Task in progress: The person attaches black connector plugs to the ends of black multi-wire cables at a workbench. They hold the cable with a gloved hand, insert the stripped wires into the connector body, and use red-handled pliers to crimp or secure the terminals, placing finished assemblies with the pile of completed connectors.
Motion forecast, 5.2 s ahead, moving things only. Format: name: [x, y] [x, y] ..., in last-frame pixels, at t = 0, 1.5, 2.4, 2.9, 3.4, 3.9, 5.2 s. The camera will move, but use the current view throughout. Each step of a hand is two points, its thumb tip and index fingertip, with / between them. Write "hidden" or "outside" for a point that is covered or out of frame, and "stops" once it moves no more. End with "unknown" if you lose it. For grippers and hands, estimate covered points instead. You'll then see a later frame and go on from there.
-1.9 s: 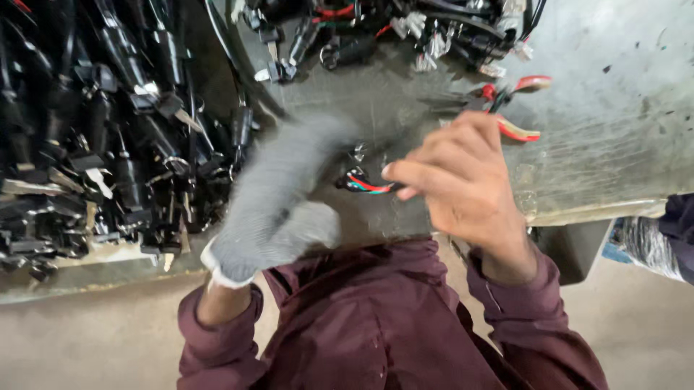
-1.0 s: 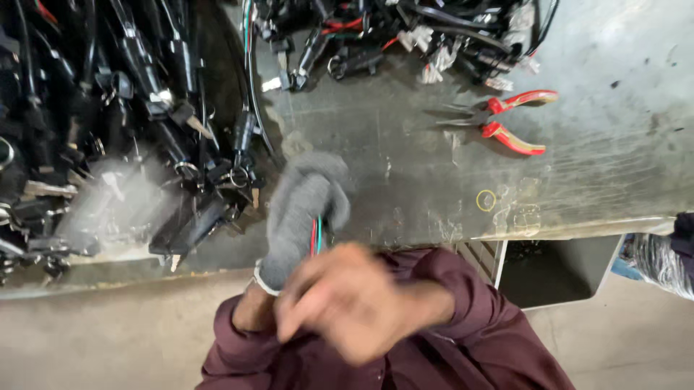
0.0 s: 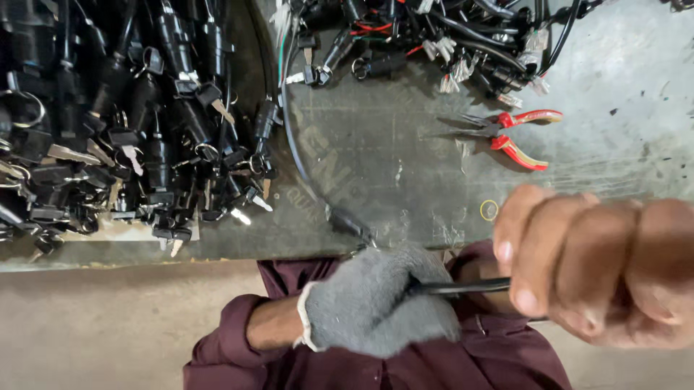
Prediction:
red-handled needle-nose pliers: [502, 131] [502, 131] [502, 131] [502, 131] [516, 151] [397, 197] [406, 217]
black ignition switch with cable: [423, 288] [346, 201] [348, 251] [332, 181] [390, 200] [364, 211] [373, 227]
left hand: [441, 321]/[438, 276] [359, 214]/[337, 166] [362, 264]/[367, 239] [349, 196]/[359, 161] [375, 215]/[391, 192] [352, 251]/[364, 203] [381, 236]/[369, 194]
right hand: [656, 276]/[640, 301] [352, 224]/[358, 185] [367, 256]/[333, 227] [371, 215]/[391, 170] [504, 172]/[494, 153] [359, 189]/[394, 178] [393, 219]/[395, 197]

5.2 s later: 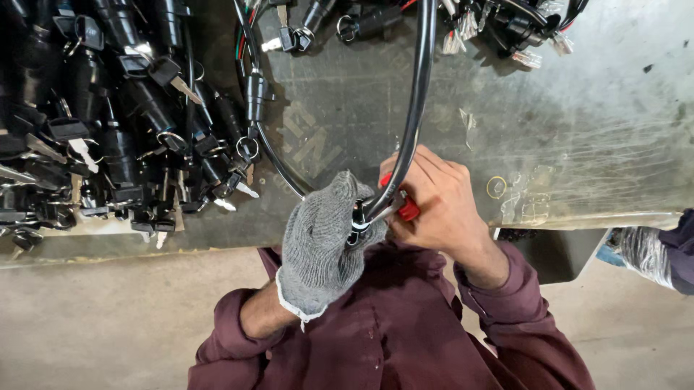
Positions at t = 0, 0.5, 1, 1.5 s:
red-handled needle-nose pliers: [402, 203] [403, 217] [404, 204] [436, 116]
black ignition switch with cable: [367, 214] [390, 198] [387, 239] [293, 189]
left hand: [376, 222]/[359, 181] [361, 221]/[364, 189] [384, 277]/[392, 199] [322, 194]/[288, 165]
right hand: [390, 201]/[391, 178] [386, 213]/[400, 189] [364, 209]/[393, 191] [382, 151]/[436, 96]

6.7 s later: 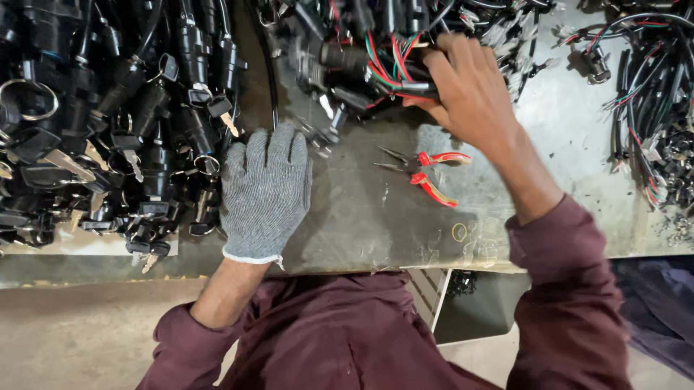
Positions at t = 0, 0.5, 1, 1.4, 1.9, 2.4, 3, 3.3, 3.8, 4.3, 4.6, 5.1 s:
black ignition switch with cable: hidden hidden hidden [359, 219] [317, 342] [322, 233] [428, 277] [343, 191] [348, 220] [354, 233] [336, 237] [342, 241]
bunch of black wired switches: [407, 70] [423, 78] stops
left hand: [305, 165]/[296, 134] [305, 161]/[296, 138] [330, 189]/[307, 152] [363, 249]/[374, 251] [344, 264]/[363, 226] [305, 227]/[315, 220] [405, 295]/[406, 269] [344, 212]/[347, 178] [352, 235]/[335, 213] [369, 247]/[357, 210] [368, 245]/[363, 200] [346, 233]/[352, 206]

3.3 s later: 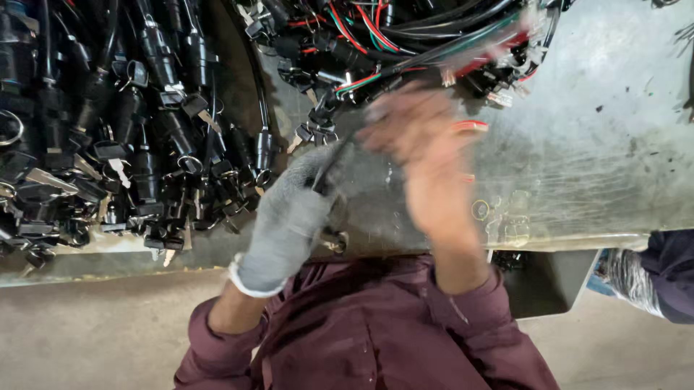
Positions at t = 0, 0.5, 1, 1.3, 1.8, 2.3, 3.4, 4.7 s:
red-handled needle-nose pliers: [466, 130] [466, 130] [466, 130] [466, 130] [466, 130] [466, 130] [410, 195] [458, 142]
black ignition switch with cable: [323, 179] [345, 207] [352, 219] [332, 225] [342, 228] [326, 226] [345, 234] [359, 219]
left hand: [327, 201]/[335, 163] [349, 222]/[330, 201] [368, 233]/[351, 196] [368, 231]/[358, 184] [353, 218]/[354, 191] [362, 223]/[344, 197] [358, 224]/[358, 198] [367, 241]/[358, 212]
right hand: [410, 145]/[395, 100] [365, 212]/[356, 182] [370, 206]/[366, 182] [370, 200]/[366, 188] [370, 211]/[356, 202] [412, 178]/[451, 121] [402, 166]/[433, 159] [357, 248]/[378, 185]

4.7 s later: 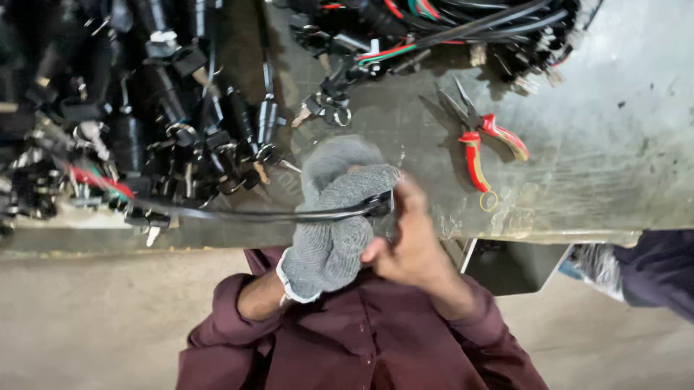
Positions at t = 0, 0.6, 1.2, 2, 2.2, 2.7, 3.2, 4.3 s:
red-handled needle-nose pliers: [477, 129] [477, 129] [477, 129] [477, 129] [477, 129] [508, 145] [426, 151] [424, 148]
black ignition switch with cable: [369, 206] [359, 205] [370, 194] [352, 191] [363, 174] [366, 193] [369, 202] [368, 196]
left hand: [376, 229]/[369, 199] [370, 220]/[354, 196] [373, 219]/[355, 202] [369, 207]/[376, 195] [362, 195]/[369, 157] [369, 213]/[373, 183] [372, 228]/[361, 156] [362, 226]/[364, 174]
right hand: [364, 237]/[390, 170] [367, 213]/[366, 180] [377, 214]/[360, 198] [363, 215]/[354, 177] [371, 211]/[385, 164] [497, 168]/[479, 142] [402, 192]/[441, 143] [394, 203]/[403, 186]

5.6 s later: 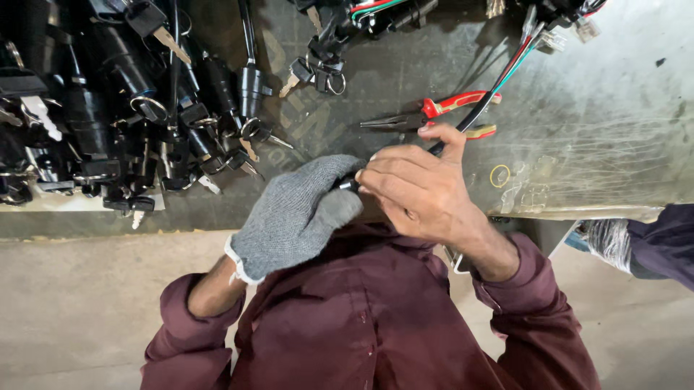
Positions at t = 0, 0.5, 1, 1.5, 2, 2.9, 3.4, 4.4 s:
red-handled needle-nose pliers: [429, 118] [429, 118] [409, 184] [386, 170] [394, 189] [388, 173] [421, 121] [445, 110]
black ignition switch with cable: [363, 180] [360, 197] [355, 184] [346, 198] [355, 194] [382, 220] [198, 170] hidden
black ignition switch with cable: [356, 11] [356, 11] [356, 11] [356, 11] [356, 11] [356, 11] [356, 11] [403, 194]
left hand: [360, 205]/[352, 164] [342, 211]/[357, 195] [339, 200]/[346, 162] [341, 225]/[329, 138] [360, 207]/[348, 155] [377, 257]/[390, 176] [225, 237]/[159, 203] [372, 233]/[383, 209]
right hand: [374, 187]/[363, 182] [417, 150]/[458, 97] [381, 185]/[384, 164] [343, 164]/[387, 151] [369, 178]/[396, 160] [340, 178]/[382, 168] [378, 153]/[429, 83] [456, 153]/[407, 144]

